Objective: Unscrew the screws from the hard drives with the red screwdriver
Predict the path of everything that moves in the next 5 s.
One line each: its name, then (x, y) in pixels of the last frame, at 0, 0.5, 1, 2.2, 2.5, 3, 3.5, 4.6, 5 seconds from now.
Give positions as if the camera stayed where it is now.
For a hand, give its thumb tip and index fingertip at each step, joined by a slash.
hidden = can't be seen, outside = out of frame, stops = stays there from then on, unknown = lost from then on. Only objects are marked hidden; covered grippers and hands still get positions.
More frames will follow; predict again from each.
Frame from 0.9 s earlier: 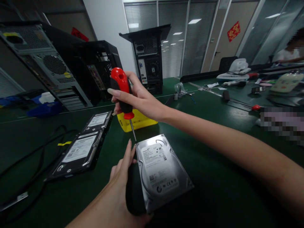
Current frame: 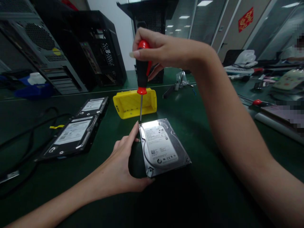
red and black screwdriver: (142, 84) (145, 84) (143, 83) (139, 81) (141, 81) (139, 81) (143, 77) (141, 82) (141, 80)
left hand: (148, 176)/(136, 123) (148, 180)/(136, 122) (148, 180)/(135, 124) (149, 130)/(144, 116) stops
right hand: (146, 47)/(134, 54) (135, 57)/(138, 61) (137, 60)/(135, 51) (127, 56)/(132, 48) (136, 54)/(133, 47) (125, 54)/(127, 45) (130, 49)/(133, 42) (127, 53)/(129, 48) (128, 49)/(130, 42)

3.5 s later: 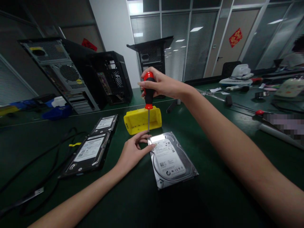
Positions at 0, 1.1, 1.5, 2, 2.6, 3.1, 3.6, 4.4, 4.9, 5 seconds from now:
red and black screwdriver: (149, 102) (148, 106) (148, 104) (146, 106) (145, 107) (149, 107) (145, 109) stops
right hand: (140, 85)/(141, 79) (138, 88)/(139, 83) (138, 85)/(139, 80) (136, 88)/(136, 82) (132, 93)/(136, 81) (144, 92)/(140, 83) (131, 91)/(132, 84) (132, 85)/(137, 82) (132, 76)/(130, 83) (129, 78)/(133, 83)

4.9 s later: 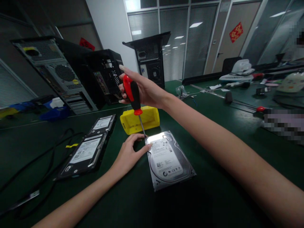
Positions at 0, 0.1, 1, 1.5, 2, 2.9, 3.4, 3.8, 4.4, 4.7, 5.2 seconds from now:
right hand: (123, 73)/(121, 81) (119, 76)/(125, 81) (122, 75)/(127, 81) (127, 74)/(119, 85) (131, 75)/(126, 85) (118, 82)/(127, 83) (119, 82)/(122, 85) (126, 78)/(123, 83) (126, 73)/(118, 82) (117, 79)/(125, 80) (117, 78)/(122, 83)

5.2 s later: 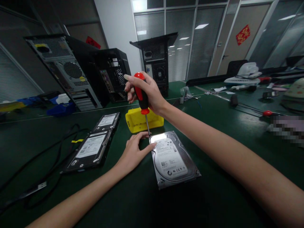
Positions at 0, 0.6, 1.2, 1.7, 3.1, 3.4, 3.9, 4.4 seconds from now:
red and black screwdriver: (144, 106) (144, 106) (140, 107) (146, 108) (175, 79) (178, 79) (183, 78) (183, 77)
left hand: (154, 143)/(151, 134) (154, 143)/(151, 134) (154, 143)/(151, 135) (155, 143)/(151, 135) (139, 130)/(139, 126) (140, 130)/(139, 130) (134, 131)/(134, 133) (132, 133)/(134, 134)
right hand: (129, 76)/(132, 81) (127, 77)/(132, 82) (123, 80)/(120, 79) (129, 94)/(134, 86) (171, 50)/(171, 49) (174, 51)/(175, 51) (179, 49)/(179, 49) (179, 50)/(180, 49)

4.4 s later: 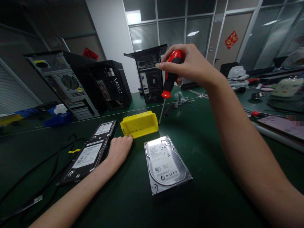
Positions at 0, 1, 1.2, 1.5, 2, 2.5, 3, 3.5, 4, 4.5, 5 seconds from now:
red and black screwdriver: (168, 89) (168, 91) (167, 92) (167, 93) (165, 95) (167, 97) (166, 98) (166, 99) (174, 95) (181, 93) (181, 94)
left hand: (128, 140)/(129, 141) (127, 138)/(128, 136) (128, 138)/(128, 137) (128, 142)/(131, 141) (131, 142)/(132, 142) (134, 141)/(134, 141) (139, 141)/(142, 138) (137, 142)/(140, 140) (161, 133)/(163, 134) (168, 135)/(169, 136) (168, 136)/(169, 136)
right hand: (160, 68)/(163, 65) (159, 72)/(161, 68) (157, 73)/(160, 71) (156, 75)/(159, 72) (155, 77)/(157, 73) (155, 81)/(157, 77) (156, 83)/(157, 79) (154, 85)/(156, 80) (165, 80)/(166, 77) (175, 77)/(173, 74) (173, 80)/(172, 75)

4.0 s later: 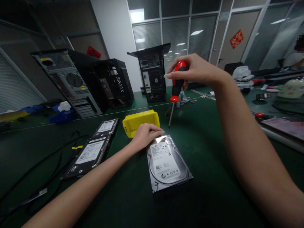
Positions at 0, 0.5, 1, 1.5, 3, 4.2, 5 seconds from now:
red and black screwdriver: (176, 94) (184, 92) (183, 93) (182, 95) (171, 103) (169, 106) (169, 106)
left hand: (162, 132)/(164, 133) (169, 134)/(170, 135) (169, 135)/(170, 136) (169, 134)/(170, 135) stops
right hand: (168, 79)/(168, 76) (177, 76)/(176, 73) (176, 79)/(174, 74) (173, 80)/(172, 76) (162, 93)/(162, 89) (159, 100)/(160, 93) (158, 99)/(159, 92)

